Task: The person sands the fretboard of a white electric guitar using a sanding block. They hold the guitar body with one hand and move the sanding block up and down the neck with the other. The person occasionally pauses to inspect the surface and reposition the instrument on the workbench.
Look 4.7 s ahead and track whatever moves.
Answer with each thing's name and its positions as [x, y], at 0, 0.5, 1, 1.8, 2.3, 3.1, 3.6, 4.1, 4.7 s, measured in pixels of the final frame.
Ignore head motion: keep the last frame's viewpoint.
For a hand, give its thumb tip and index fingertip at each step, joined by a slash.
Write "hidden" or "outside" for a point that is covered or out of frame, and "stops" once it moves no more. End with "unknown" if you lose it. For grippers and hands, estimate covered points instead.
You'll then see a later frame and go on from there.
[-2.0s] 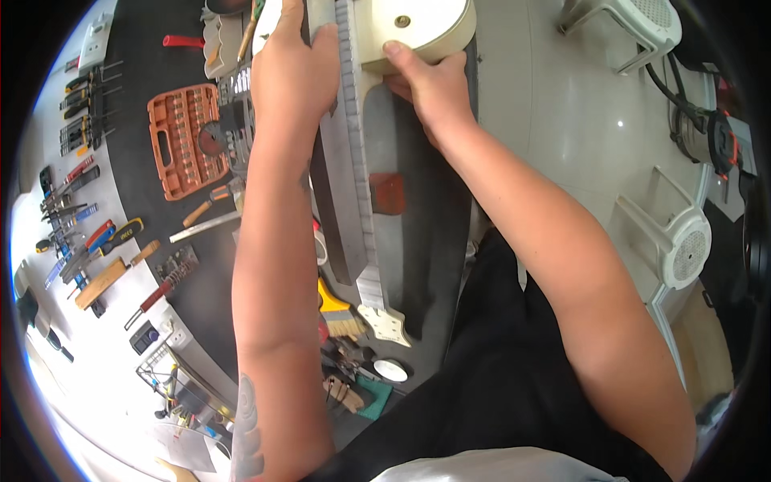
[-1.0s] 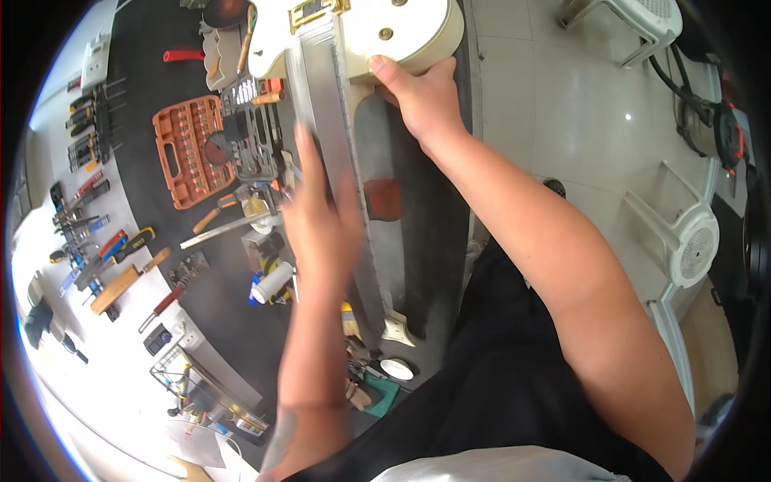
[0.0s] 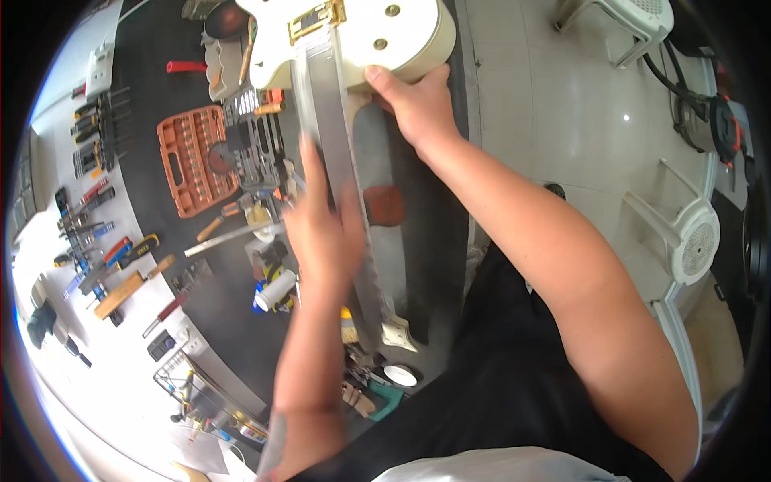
long sanding beam: [341, 199] [320, 164] [306, 154] [328, 215] [325, 206] [327, 211] [334, 227] [333, 231] [324, 169]
left hand: [342, 163]/[301, 115] [321, 129]/[280, 85] [305, 97]/[266, 54] [330, 183]/[287, 135] [327, 171]/[282, 123] [327, 189]/[286, 141] [337, 193]/[295, 143] [334, 197]/[292, 151] [314, 112]/[273, 65]
right hand: [364, 74]/[411, 69] [362, 72]/[410, 63] [366, 71]/[398, 63] [377, 65]/[386, 62] [376, 66]/[394, 53] [375, 68]/[393, 58] [375, 68]/[400, 56] [373, 66]/[400, 55] [360, 71]/[403, 68]

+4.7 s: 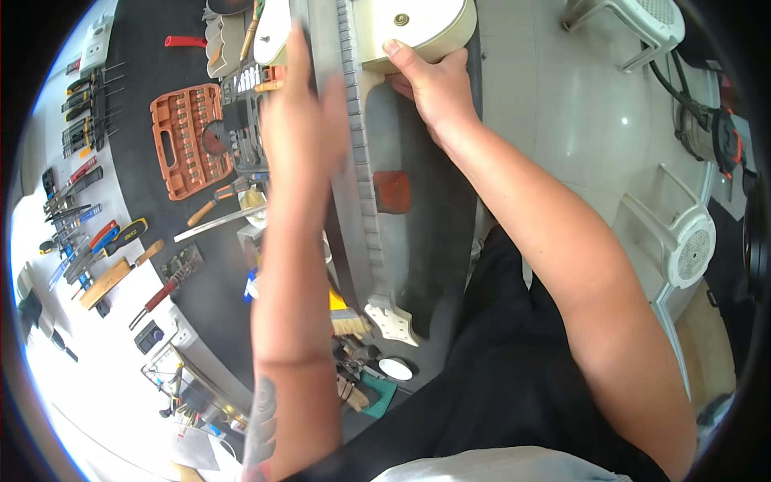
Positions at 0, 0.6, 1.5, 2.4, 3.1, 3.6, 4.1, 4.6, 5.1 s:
long sanding beam: [336, 145] [335, 132] [329, 128] [319, 141] [343, 184] [344, 157] [387, 324] [474, 283] [488, 168]
left hand: [330, 84]/[290, 31] [341, 55]/[307, 16] [326, 46]/[291, 4] [318, 77]/[279, 31] [345, 161]/[305, 108] [345, 130]/[300, 78] [402, 324]/[357, 299] [493, 299]/[484, 245] [510, 186]/[478, 49]
right hand: [381, 47]/[422, 50] [382, 47]/[423, 53] [381, 45]/[411, 48] [390, 45]/[398, 45] [400, 41]/[412, 35] [393, 39]/[410, 38] [556, 125]/[560, 117] [692, 206]/[685, 208] [628, 107]/[612, 94]

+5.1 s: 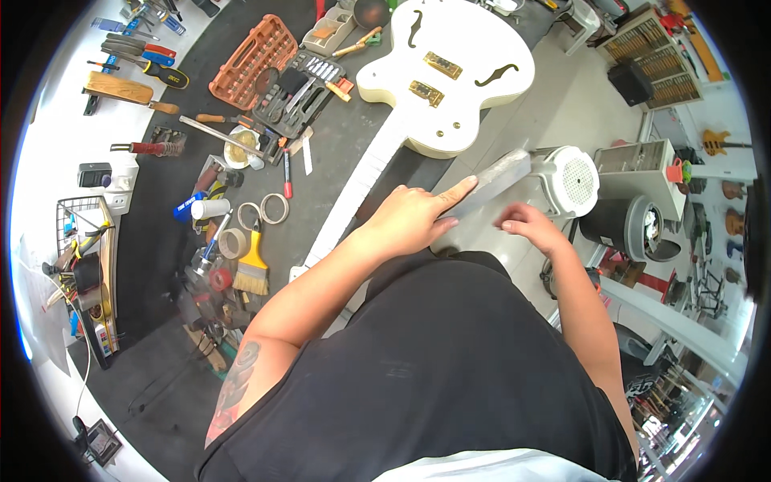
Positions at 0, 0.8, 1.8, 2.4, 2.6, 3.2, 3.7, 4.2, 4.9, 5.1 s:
long sanding beam: [448, 211] [384, 181] [371, 166] [371, 164] [329, 208] [329, 203] [328, 207] [326, 208] [357, 183] [335, 211]
left hand: [451, 222]/[473, 175] [384, 197]/[372, 168] [332, 256]/[309, 290] [331, 251]/[311, 287] [327, 249]/[308, 285] [327, 249]/[307, 286] [327, 247]/[306, 283] [326, 247]/[308, 293] [330, 252]/[315, 297] [329, 250]/[314, 296]
right hand: [509, 225]/[504, 218] [421, 140]/[437, 153] [380, 152]/[346, 180] [370, 167]/[340, 199] [325, 228]/[299, 255] [324, 227]/[295, 255] [317, 233]/[292, 260] [312, 243]/[285, 269] [353, 186]/[325, 216] [329, 223]/[303, 253]

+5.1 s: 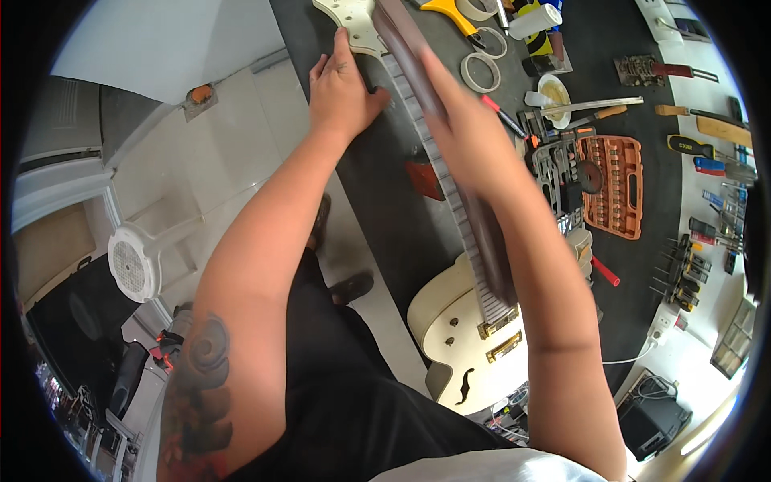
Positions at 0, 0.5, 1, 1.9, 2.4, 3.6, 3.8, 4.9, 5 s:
long sanding beam: [455, 145] [450, 147] [460, 165] [448, 173] [433, 153] [428, 99] [466, 179] [451, 177] [423, 125]
white electric guitar: [484, 277] [484, 277] [484, 277] [484, 277] [484, 277] [490, 262] [483, 271] [474, 272] [485, 271]
reddish-brown neck rest block: [423, 180] [423, 180] [423, 180] [423, 180] [409, 152] stops
left hand: [380, 89]/[341, 31] [380, 89]/[340, 32] [344, 89]/[345, 27] [391, 82]/[450, 105] [396, 92]/[455, 111] [421, 103]/[475, 147] [474, 234]/[513, 265] [461, 220]/[500, 259] [426, 140]/[475, 189]
right hand: [442, 124]/[433, 62] [424, 120]/[415, 57] [517, 261]/[553, 229] [389, 179]/[409, 197] [399, 130]/[405, 148] [457, 310]/[433, 298] [455, 311]/[432, 301] [457, 312]/[434, 300] [451, 310]/[425, 302]

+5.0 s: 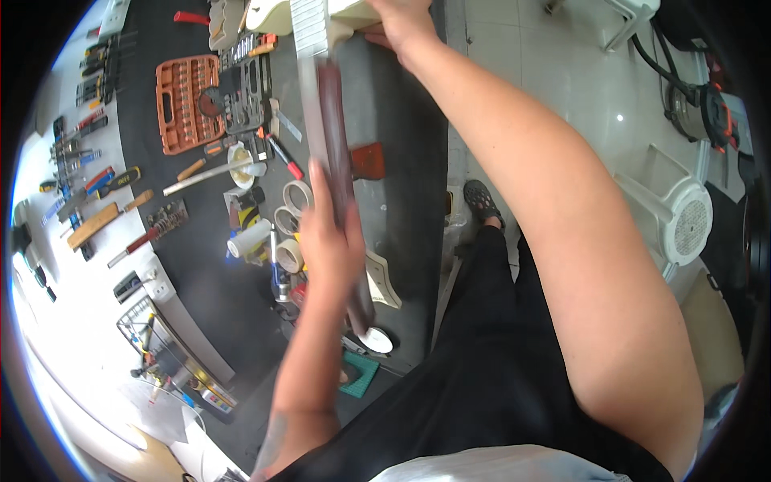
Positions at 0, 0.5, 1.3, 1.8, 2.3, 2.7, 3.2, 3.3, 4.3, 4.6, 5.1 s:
long sanding beam: [339, 199] [337, 201] [325, 142] [323, 149] [326, 156] [318, 154] [312, 151] [320, 180] [266, 207] [281, 257] [293, 260]
white electric guitar: [313, 27] [313, 32] [328, 45] [328, 56] [332, 66] [336, 131] [337, 136] [343, 127] [356, 153] [373, 156] [380, 162]
left hand: [343, 179]/[302, 135] [344, 188]/[305, 144] [321, 96]/[280, 53] [318, 101]/[279, 64] [324, 129]/[284, 87] [311, 100]/[277, 63] [304, 96]/[268, 56] [327, 164]/[288, 122] [245, 143]/[198, 109] [286, 250]/[247, 223] [301, 255]/[260, 227]

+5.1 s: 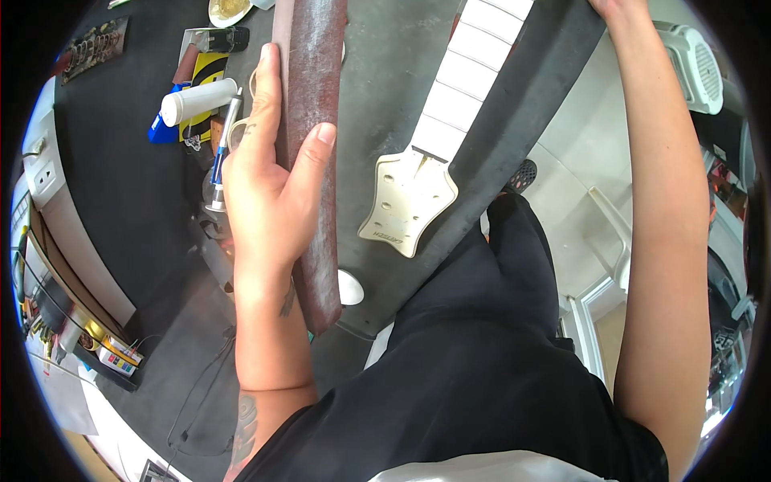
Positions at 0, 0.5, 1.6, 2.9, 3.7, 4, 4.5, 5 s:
long sanding beam: [308, 133] [422, 93] [464, 33] [456, 29] outside [469, 40] [479, 18] [477, 5]
white electric guitar: [472, 60] [470, 50] outside [444, 12] [427, 5] outside outside outside
left hand: [327, 129]/[271, 51] [421, 84]/outside [462, 41]/outside [470, 5]/outside unknown

